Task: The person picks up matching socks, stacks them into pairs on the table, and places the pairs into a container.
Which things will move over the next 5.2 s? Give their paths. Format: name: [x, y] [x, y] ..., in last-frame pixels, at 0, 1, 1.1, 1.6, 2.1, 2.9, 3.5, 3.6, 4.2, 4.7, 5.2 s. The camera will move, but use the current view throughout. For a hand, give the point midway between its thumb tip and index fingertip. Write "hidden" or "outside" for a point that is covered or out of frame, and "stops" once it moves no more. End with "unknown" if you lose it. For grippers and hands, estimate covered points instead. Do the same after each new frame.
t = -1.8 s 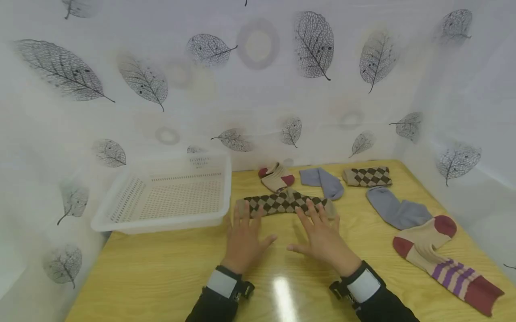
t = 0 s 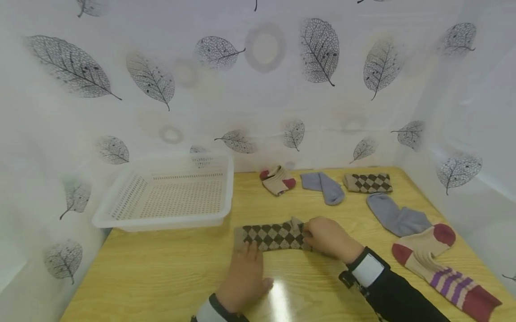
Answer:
brown argyle sock: [289, 235] [279, 249] [284, 249] [280, 243] [272, 241] [273, 243] [277, 243] stops
left hand: [268, 267] [270, 246] [277, 259] [283, 280] [267, 267] [264, 263] [269, 266] [270, 267] [275, 268] [271, 265] [273, 271]
right hand: [305, 241] [292, 244] [288, 233] [285, 227] [296, 231] [300, 255] [292, 259] [292, 259] [297, 258] [340, 194] [351, 197]

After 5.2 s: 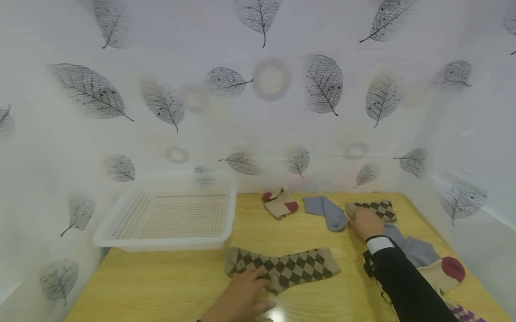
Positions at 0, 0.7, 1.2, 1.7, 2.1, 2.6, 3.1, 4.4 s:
brown argyle sock: [374, 209] [369, 207] [354, 211] [358, 215] [331, 204] [306, 228] [304, 223] [285, 221]
left hand: [275, 296] [271, 296] [265, 282] [264, 279] [268, 273] [287, 273] [294, 267] [237, 242]
right hand: [354, 221] [364, 218] [362, 197] [357, 183] [349, 175] [337, 179] [331, 185] [348, 210]

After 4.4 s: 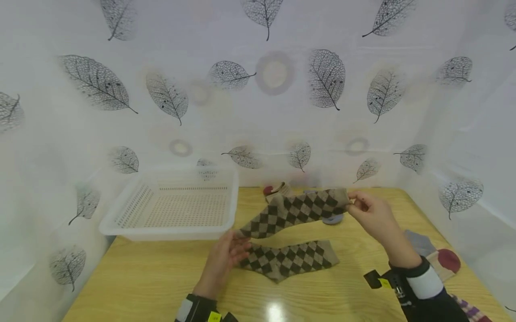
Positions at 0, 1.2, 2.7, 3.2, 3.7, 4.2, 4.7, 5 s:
brown argyle sock: [282, 262] [282, 262] [282, 260] [282, 261] [284, 264] [269, 232] [221, 213] [197, 208]
brown argyle sock: [286, 212] [281, 261] [279, 259] [279, 258] [280, 260] [261, 226] [215, 207] [192, 203]
left hand: [239, 233] [232, 244] [230, 253] [231, 260] [234, 252] [207, 223] [162, 194] [144, 188]
right hand: [348, 203] [325, 242] [335, 259] [334, 258] [327, 237] [312, 199] [267, 188] [239, 196]

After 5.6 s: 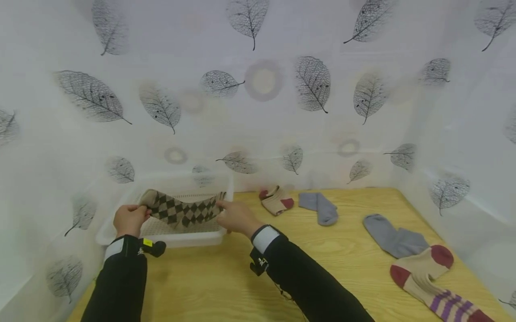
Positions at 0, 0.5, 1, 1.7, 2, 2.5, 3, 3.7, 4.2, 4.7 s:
brown argyle sock: [183, 213] [184, 214] [181, 227] [183, 227] [191, 226] [191, 224] [193, 225] [190, 231] stops
brown argyle sock: [183, 212] [184, 213] [181, 226] [183, 226] [191, 225] [191, 223] [193, 224] [190, 229] stops
white plastic basket: [172, 211] [172, 211] [172, 211] [172, 211] [172, 211] [178, 214] [181, 216] stops
left hand: [139, 207] [141, 211] [142, 212] [169, 216] [189, 235] [195, 238] [206, 233] [272, 245] [296, 270] [313, 277]
right hand: [217, 211] [216, 221] [218, 227] [216, 223] [218, 221] [227, 225] [236, 225] [359, 238] unknown

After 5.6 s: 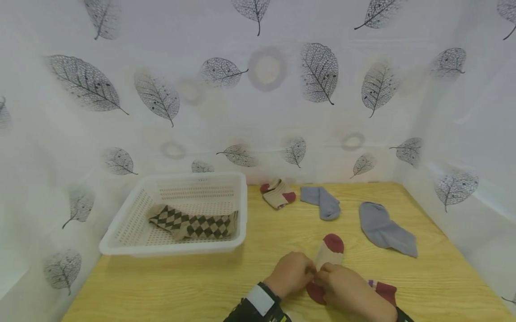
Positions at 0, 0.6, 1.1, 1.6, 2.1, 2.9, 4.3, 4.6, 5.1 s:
beige and maroon sock with purple stripes: [323, 278] [311, 291] [309, 289] [306, 286] [297, 281] [292, 278] [292, 292] stops
beige and maroon sock with purple stripes: [277, 195] [277, 195] [277, 195] [277, 195] [277, 195] [277, 195] [277, 195] [277, 196] [277, 209]
left hand: [314, 275] [284, 279] [291, 271] [281, 272] [269, 284] [266, 280] [269, 294] stops
right hand: [321, 290] [337, 285] [344, 286] unknown

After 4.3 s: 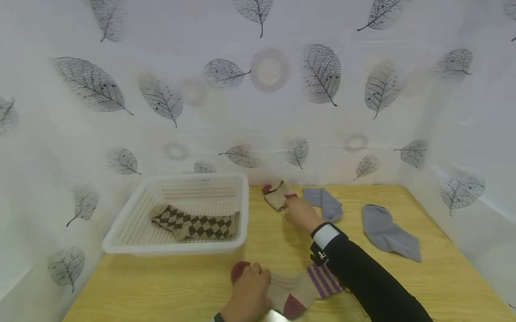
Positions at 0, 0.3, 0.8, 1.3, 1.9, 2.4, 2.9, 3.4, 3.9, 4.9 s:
beige and maroon sock with purple stripes: [278, 197] [279, 197] [278, 210] [286, 226] [287, 228] [285, 231] [286, 241] [286, 239] [302, 246] [294, 246]
right hand: [286, 213] [280, 216] [286, 229] [299, 247] [299, 246] [298, 248] [295, 233] [295, 230] [325, 238] [308, 241]

